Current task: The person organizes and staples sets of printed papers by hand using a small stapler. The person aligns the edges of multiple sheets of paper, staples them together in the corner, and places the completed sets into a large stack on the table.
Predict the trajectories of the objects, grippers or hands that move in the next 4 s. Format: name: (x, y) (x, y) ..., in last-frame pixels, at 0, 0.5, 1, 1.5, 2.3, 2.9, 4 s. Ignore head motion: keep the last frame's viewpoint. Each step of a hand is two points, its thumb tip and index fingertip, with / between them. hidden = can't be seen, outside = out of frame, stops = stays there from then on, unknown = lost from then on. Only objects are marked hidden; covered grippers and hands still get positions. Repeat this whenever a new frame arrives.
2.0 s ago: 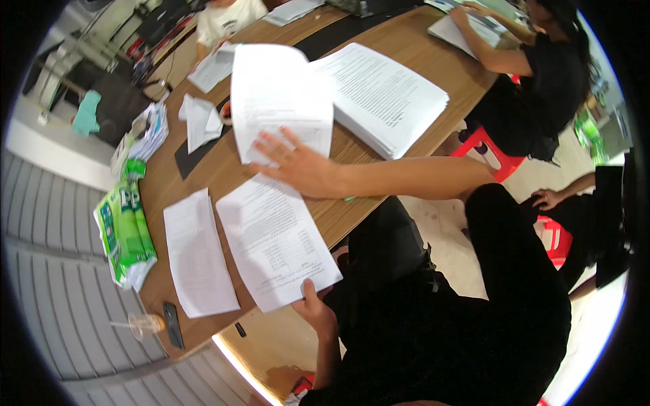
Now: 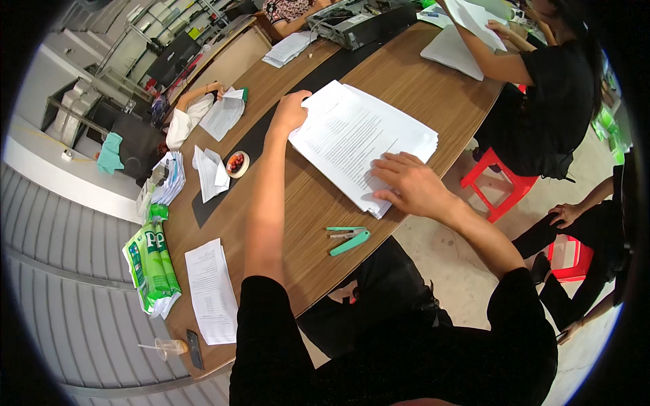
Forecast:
set of printed white sheets: (211, 292) (211, 292) (211, 292) (217, 300) (214, 296) (217, 290) (176, 270)
left hand: (309, 107)/(310, 91) (335, 151)/(310, 141) (340, 276)/(333, 250) (244, 344)/(241, 340) (235, 322)/(229, 321) (223, 330)/(212, 331) (191, 310)/(165, 304)
right hand: (379, 196)/(377, 171) (416, 120)/(419, 109) (311, 189)/(303, 166) (230, 314)/(221, 304) (230, 308)/(222, 302) (221, 306)/(219, 298) (178, 251)/(185, 246)

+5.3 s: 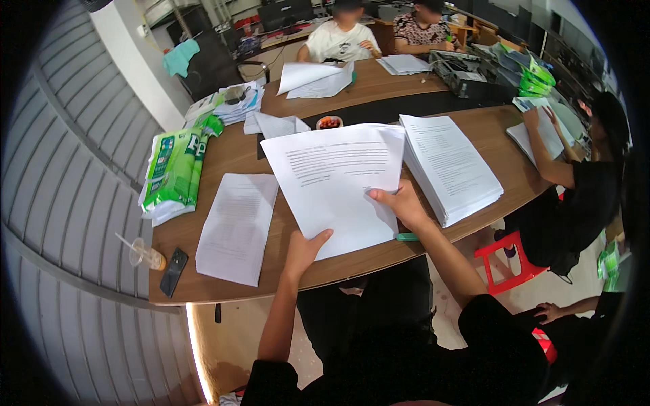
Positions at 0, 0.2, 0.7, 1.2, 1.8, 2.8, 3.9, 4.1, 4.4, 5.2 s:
set of printed white sheets: (340, 188) (328, 167) (339, 180) (350, 174) (342, 174) (326, 196) (346, 236) stops
small mint-green stapler: (407, 236) (407, 236) (407, 236) (407, 236) (407, 236) (407, 236) (422, 267) (415, 276) (414, 276) (421, 227)
left hand: (330, 227)/(324, 225) (325, 224)/(318, 218) (311, 208)/(304, 198) (320, 211)/(316, 202) (319, 212)/(315, 200) (349, 269)/(352, 265) (391, 270)/(399, 276) (395, 269)/(402, 275) (395, 269)/(401, 274) (390, 275)/(396, 282)
right hand: (373, 190)/(371, 183) (374, 177)/(369, 170) (371, 186)/(367, 178) (389, 162)/(386, 158) (404, 123)/(401, 123) (400, 234)/(389, 228) (425, 266)/(427, 262) (417, 275)/(418, 272) (416, 275)/(417, 266) (422, 237)/(431, 216)

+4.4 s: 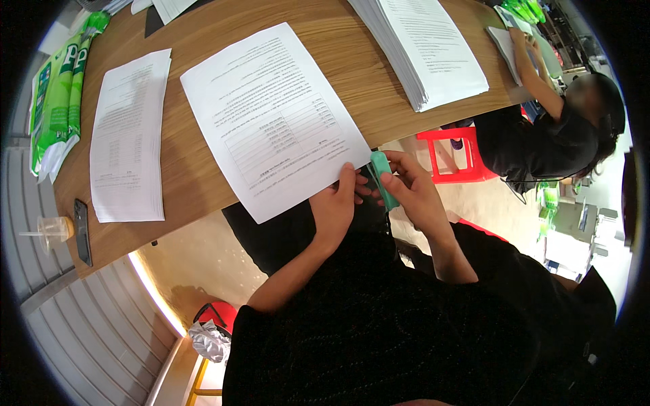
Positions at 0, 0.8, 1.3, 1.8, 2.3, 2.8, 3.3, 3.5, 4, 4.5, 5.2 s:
set of printed white sheets: (272, 122) (272, 124) (258, 144) (236, 68) (298, 121) (269, 92) (298, 113) (279, 93) (249, 39) (256, 37) (240, 71)
small mint-green stapler: (383, 180) (397, 109) (382, 106) stops
left hand: (349, 163)/(356, 169) (341, 171)/(349, 180) (294, 228)/(296, 234) (225, 204)/(222, 205) (214, 193)/(207, 196) (212, 189)/(205, 188) (202, 178)/(205, 165) (189, 150)/(187, 136) (168, 121)/(163, 102) (187, 123)/(178, 100) (201, 156)/(207, 138)
right hand: (382, 175)/(379, 160) (389, 121)/(403, 94) (263, 73)/(270, 45) (344, 16)/(334, 1) (341, 12)/(333, 7) (330, 26)/(323, 18) (351, 26)/(340, 18) (341, 34)/(339, 30) (362, 44)/(355, 30) (345, 52)/(344, 37) (347, 13)/outside

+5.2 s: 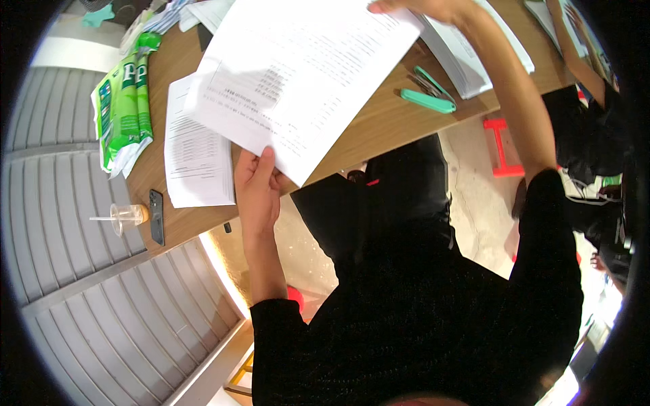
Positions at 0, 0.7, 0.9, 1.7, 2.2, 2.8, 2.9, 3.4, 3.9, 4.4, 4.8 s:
set of printed white sheets: (300, 71) (327, 103) (336, 102) (347, 108) (349, 107) (354, 106) (358, 104) (349, 102) (315, 105) outside (474, 23)
small mint-green stapler: (429, 94) (429, 94) (429, 94) (434, 181) (429, 177) (431, 187) (435, 188) (445, 107) (430, 98) stops
left hand: (272, 144)/(276, 129) (358, 196)/(365, 195) (369, 186)/(376, 188) (408, 157)/(410, 158) (410, 155)/(416, 162) (428, 155)/(432, 156) (429, 152)/(433, 151) (402, 156)/(415, 160) (256, 182)/(280, 179) outside outside
right hand: (386, 10)/outside (363, 37)/(347, 33) (360, 28)/(348, 14) (439, 176)/(430, 167) (433, 170)/(422, 164) (432, 170)/(423, 167) (435, 169)/(427, 164) (439, 124)/(453, 92) (364, 44)/(351, 34) (557, 52)/(558, 44) (492, 86)/(489, 66)

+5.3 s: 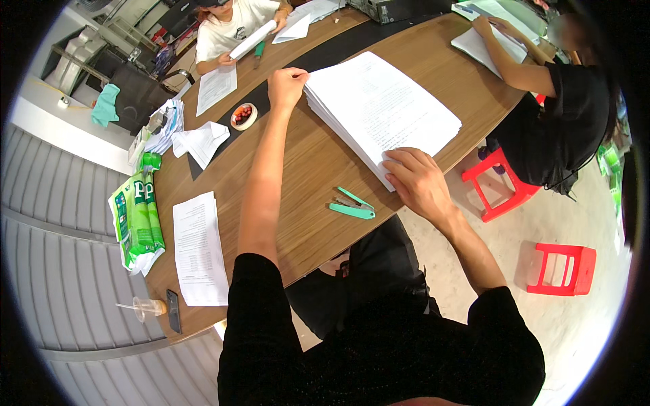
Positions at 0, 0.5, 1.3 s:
set of printed white sheets: (199, 250) (199, 250) (191, 262)
left hand: (307, 74)/(306, 72) (259, 100)/(269, 104) (216, 286)/(208, 282)
right hand: (393, 176)/(391, 165) (355, 204)/(349, 194) (204, 261)/(211, 255)

